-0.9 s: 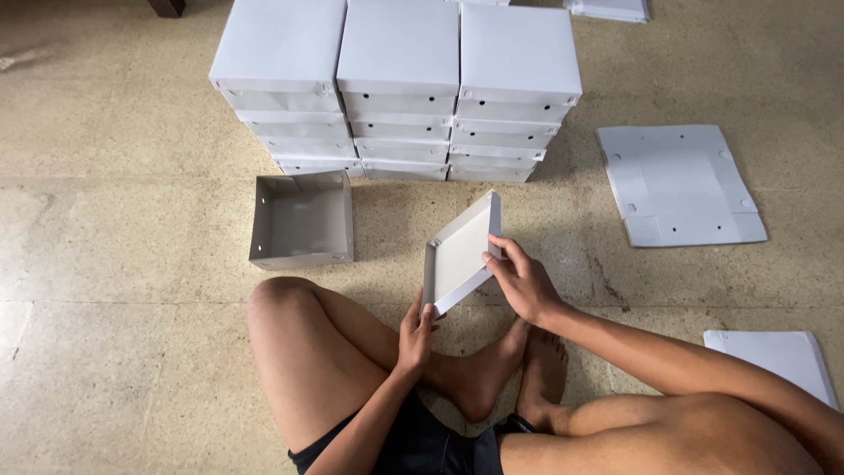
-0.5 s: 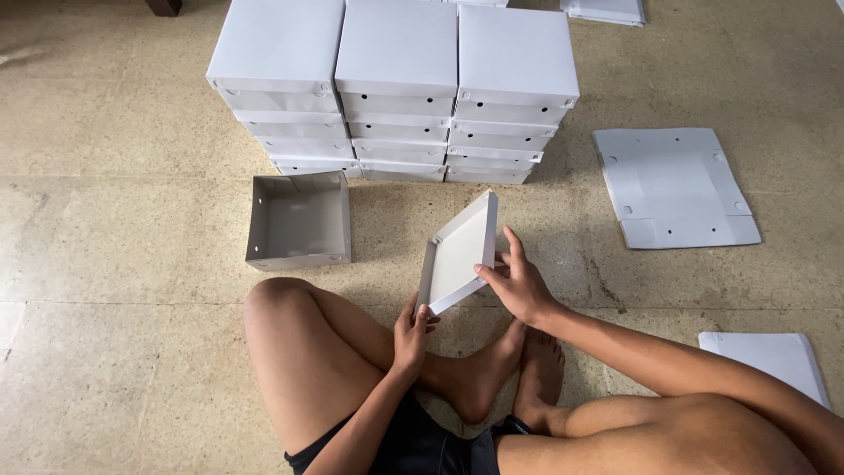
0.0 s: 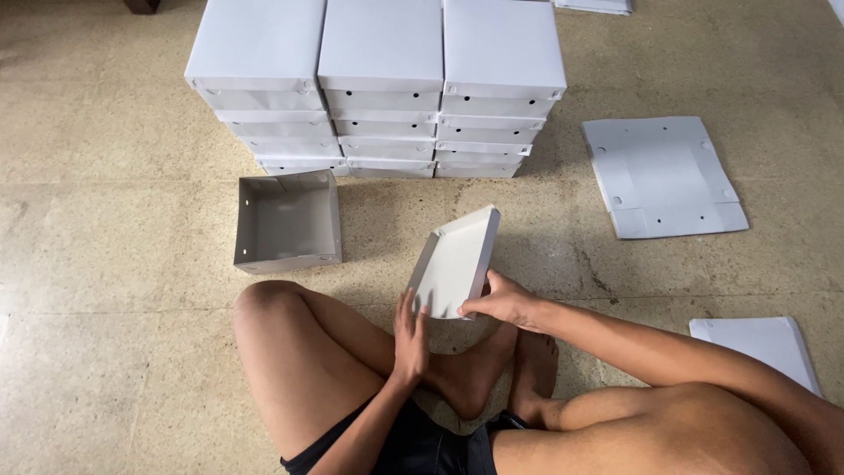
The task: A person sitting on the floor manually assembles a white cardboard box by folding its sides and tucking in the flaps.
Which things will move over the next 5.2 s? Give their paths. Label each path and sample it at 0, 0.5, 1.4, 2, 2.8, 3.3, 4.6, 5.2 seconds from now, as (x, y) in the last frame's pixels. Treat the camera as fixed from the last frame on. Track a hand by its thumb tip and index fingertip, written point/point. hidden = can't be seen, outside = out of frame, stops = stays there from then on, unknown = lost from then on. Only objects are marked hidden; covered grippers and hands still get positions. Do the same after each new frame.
shallow white cardboard lid: (454, 265) (445, 257) (432, 277) (424, 283) (448, 265) (459, 250) (491, 232) (466, 205)
white cardboard box base with gray interior: (289, 222) (289, 222) (289, 222) (289, 222) (289, 222) (289, 222) (289, 222) (422, 249)
left hand: (426, 304)/(412, 287) (470, 327)/(454, 300) (389, 301)/(393, 300) (393, 306)/(373, 288) (396, 301)/(388, 284) (352, 252)/(334, 225) (433, 297)/(431, 263) (404, 284)/(374, 257)
right hand: (446, 317)/(480, 275) (452, 306)/(452, 300) (478, 271)/(491, 255) (477, 275)/(481, 268) (476, 278)/(483, 265) (482, 270)/(482, 270) (507, 261)/(526, 247) (510, 239)/(504, 212)

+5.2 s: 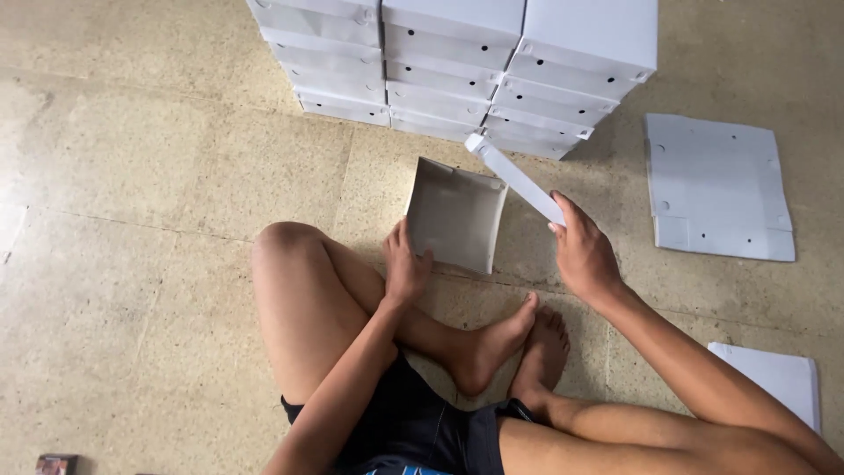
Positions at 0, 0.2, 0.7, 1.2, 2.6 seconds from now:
shallow white cardboard lid: (517, 181) (489, 178) (471, 215) (468, 217) (418, 184)
white cardboard box base with gray interior: (455, 218) (464, 228) (466, 237) (466, 234) (457, 187)
left hand: (431, 251)/(404, 217) (449, 263)/(415, 220) (446, 264)/(429, 219) (445, 261)/(427, 219) (444, 256)/(427, 223)
right hand: (557, 226)/(557, 196) (533, 218)/(524, 192) (500, 288)/(490, 256) (494, 297)/(526, 259) (469, 259)/(460, 216)

